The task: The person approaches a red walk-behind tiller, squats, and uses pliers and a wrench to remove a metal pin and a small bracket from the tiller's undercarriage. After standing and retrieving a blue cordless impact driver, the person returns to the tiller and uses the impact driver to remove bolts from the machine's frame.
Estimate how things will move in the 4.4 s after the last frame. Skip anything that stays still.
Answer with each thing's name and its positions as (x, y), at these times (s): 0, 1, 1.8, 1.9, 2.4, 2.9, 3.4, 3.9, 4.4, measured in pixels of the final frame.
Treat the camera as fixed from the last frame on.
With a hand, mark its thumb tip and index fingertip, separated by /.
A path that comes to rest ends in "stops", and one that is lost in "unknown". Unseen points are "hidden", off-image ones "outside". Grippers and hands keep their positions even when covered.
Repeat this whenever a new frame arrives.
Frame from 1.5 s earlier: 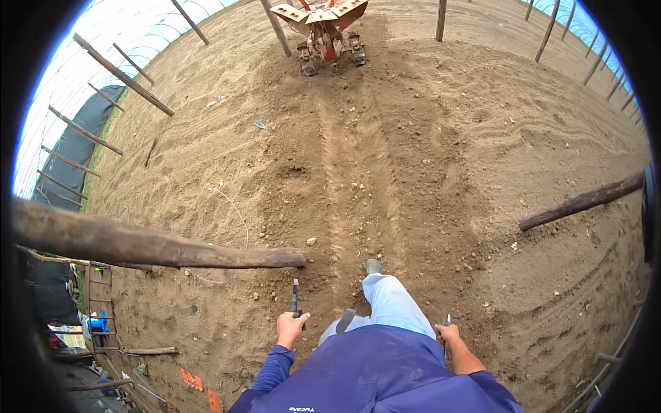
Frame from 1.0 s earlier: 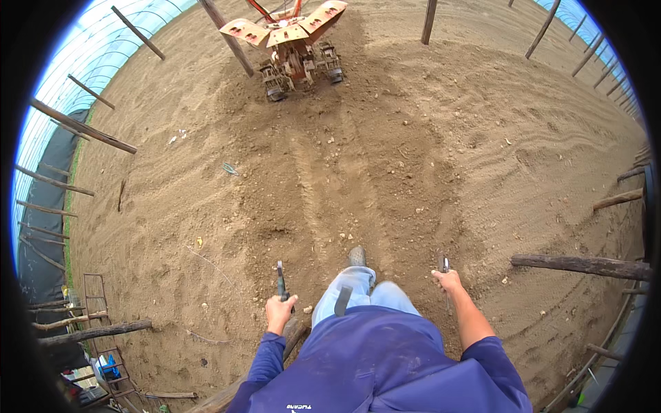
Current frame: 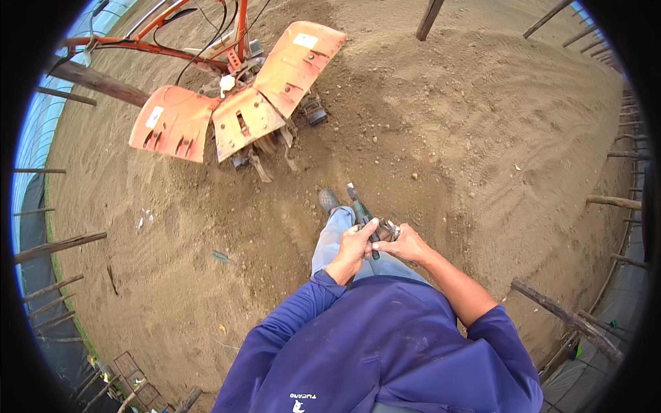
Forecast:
green-handled pliers: (359, 209) (371, 134) (375, 121) stops
black deep socket: (372, 240) (372, 131) (359, 114) (359, 113) (369, 103) (376, 102) (346, 119) (314, 139) (318, 136)
black deep socket: (384, 229) (414, 130) (418, 141) (417, 141) (415, 139) (412, 131) (325, 103) (267, 101) (270, 98)
silver wrenches: (391, 231) (420, 134) (423, 132) (426, 129) (429, 120) stops
left hand: (375, 221)/(375, 231) (379, 138)/(375, 142) (367, 118)/(368, 115) (367, 116)/(367, 113) (374, 107)/(376, 105) (382, 102)/(376, 107) (320, 120)/(321, 126) (320, 130)/(321, 135) (324, 128)/(324, 133)
right hand: (374, 248)/(384, 247) (411, 135)/(416, 140) (421, 135)/(421, 137) (423, 132)/(423, 134) (416, 138)/(422, 139) (412, 128)/(411, 128) (328, 103)/(324, 100) (268, 100)/(266, 91) (264, 101)/(261, 94)

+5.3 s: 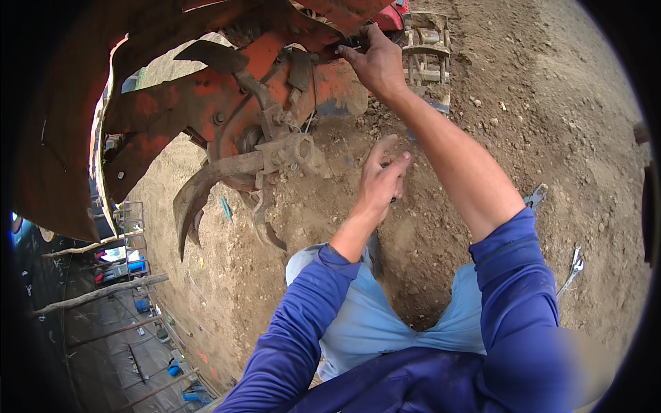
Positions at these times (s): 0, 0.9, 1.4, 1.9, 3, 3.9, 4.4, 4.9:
black deep socket: (390, 186) (374, 147) (398, 211) (423, 243) (290, 198) (275, 206) (270, 207) (270, 209)
black deep socket: (353, 43) (356, 47) (343, 151) (336, 196) hidden hidden hidden hidden
left hand: (405, 156)/(394, 139) (360, 114)/(360, 115) (407, 175)/(398, 170) (434, 249)/(429, 238) (307, 180)/(303, 200) (295, 189)/(291, 202) (291, 191)/(287, 203) (290, 192)/(289, 200)
right hand: (337, 47)/(352, 34) (343, 50)/(348, 38) (342, 147)/(335, 146) (341, 216)/(338, 202) (319, 131)/(293, 126) (324, 140)/(303, 132) (321, 147)/(307, 137) (329, 150)/(311, 140)

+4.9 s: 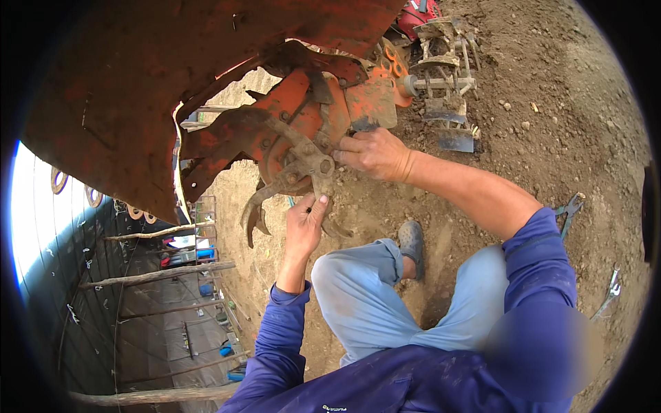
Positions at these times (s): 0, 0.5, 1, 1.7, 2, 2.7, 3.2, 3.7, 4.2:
black deep socket: (309, 210) (310, 210) (310, 210) (278, 194) (339, 193) (499, 197) (563, 217) (588, 203) (606, 191)
black deep socket: hidden hidden hidden (355, 150) (431, 167) (571, 219) (615, 245) stops
thin metal pin: hidden hidden hidden (305, 172) (310, 199) (616, 202) (622, 207) stops
left hand: (324, 197)/(326, 203) (324, 198)/(326, 203) (326, 197)/(327, 197) (291, 177)/(294, 182) (297, 208)/(305, 211) (491, 187)/(490, 149) (581, 228)/(579, 161) (352, 239)/(336, 224) (273, 206)/(260, 201)
right hand: (355, 162)/(339, 155) (345, 167)/(343, 163) (350, 157)/(352, 150) (348, 157)/(342, 146) (341, 206)/(328, 184) (618, 212)/(624, 200) (564, 233)/(561, 215) (564, 148)/(570, 135) (317, 163)/(340, 141)

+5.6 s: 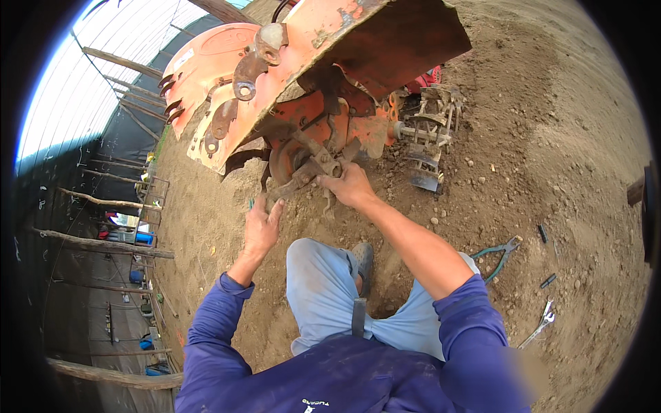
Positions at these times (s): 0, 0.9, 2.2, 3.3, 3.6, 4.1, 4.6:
left hand: (281, 196)/(272, 193) (280, 195)/(271, 192) (280, 196)/(270, 187) (295, 198)/(292, 198) (291, 197)/(288, 198) (292, 206)/(294, 201) (297, 204)/(297, 198)
right hand: (322, 179)/(329, 173) (324, 180)/(328, 177) (328, 182)/(335, 178) (325, 182)/(333, 164) (325, 182)/(334, 168) (329, 181)/(340, 165) (335, 186)/(349, 166)

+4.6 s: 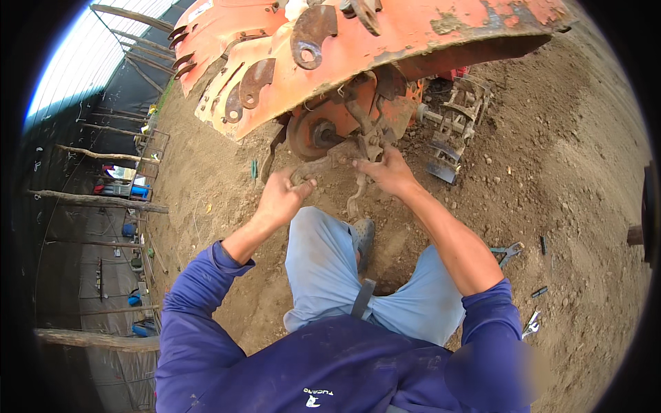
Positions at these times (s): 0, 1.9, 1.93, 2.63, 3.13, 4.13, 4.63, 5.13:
black deep socket: (542, 245) (540, 242) (540, 242) (480, 172) (377, 87) (363, 84) (367, 83) (370, 89)
muddy tiller tine assembly: (367, 148) (580, 347) stops
left hand: (314, 179)/(313, 171) (384, 243)/(389, 234) (383, 244)/(389, 234) (479, 190)/(479, 171) (384, 95)/(376, 87) (368, 87)/(361, 80) (368, 87)/(367, 79) (372, 83)/(361, 89)
right hand: (355, 163)/(370, 143) (542, 250)/(547, 246) (542, 249)/(546, 246) (473, 186)/(476, 172) (400, 181)/(412, 175) (369, 219)/(372, 205) (365, 226)/(371, 212) (366, 226)/(369, 212)

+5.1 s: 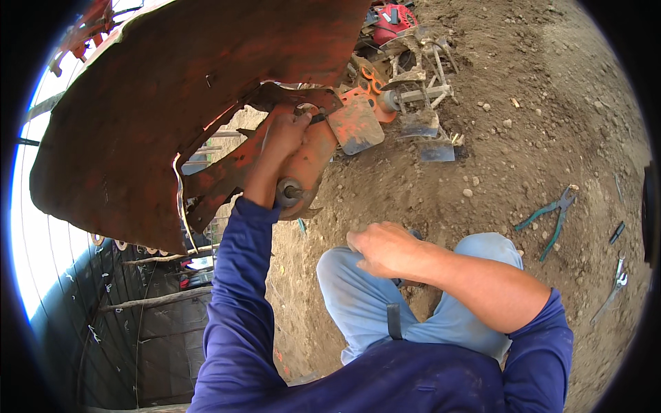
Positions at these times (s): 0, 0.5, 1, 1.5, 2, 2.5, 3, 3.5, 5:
black deep socket: (315, 119) (368, 176) (585, 172) (608, 178) stops
black deep socket: (617, 232) (617, 232) (617, 232) (622, 229) (505, 157) (309, 112) (316, 113) (317, 111) (307, 109)
left hand: (310, 114)/(308, 125) (360, 182)/(359, 167) (407, 214)/(406, 203) (402, 231)/(401, 219) (444, 226)/(460, 194) (311, 118)/(304, 109) (318, 115)/(309, 112) (316, 106)/(309, 109) (311, 111)/(298, 93)
right hand: (362, 262)/(361, 245) (366, 183)/(364, 158) (592, 164)/(589, 165) (616, 223)/(625, 225) (441, 211)/(453, 168) (392, 291)/(395, 273) (390, 297)/(390, 279) (387, 308)/(387, 288) (586, 285)/(588, 286)

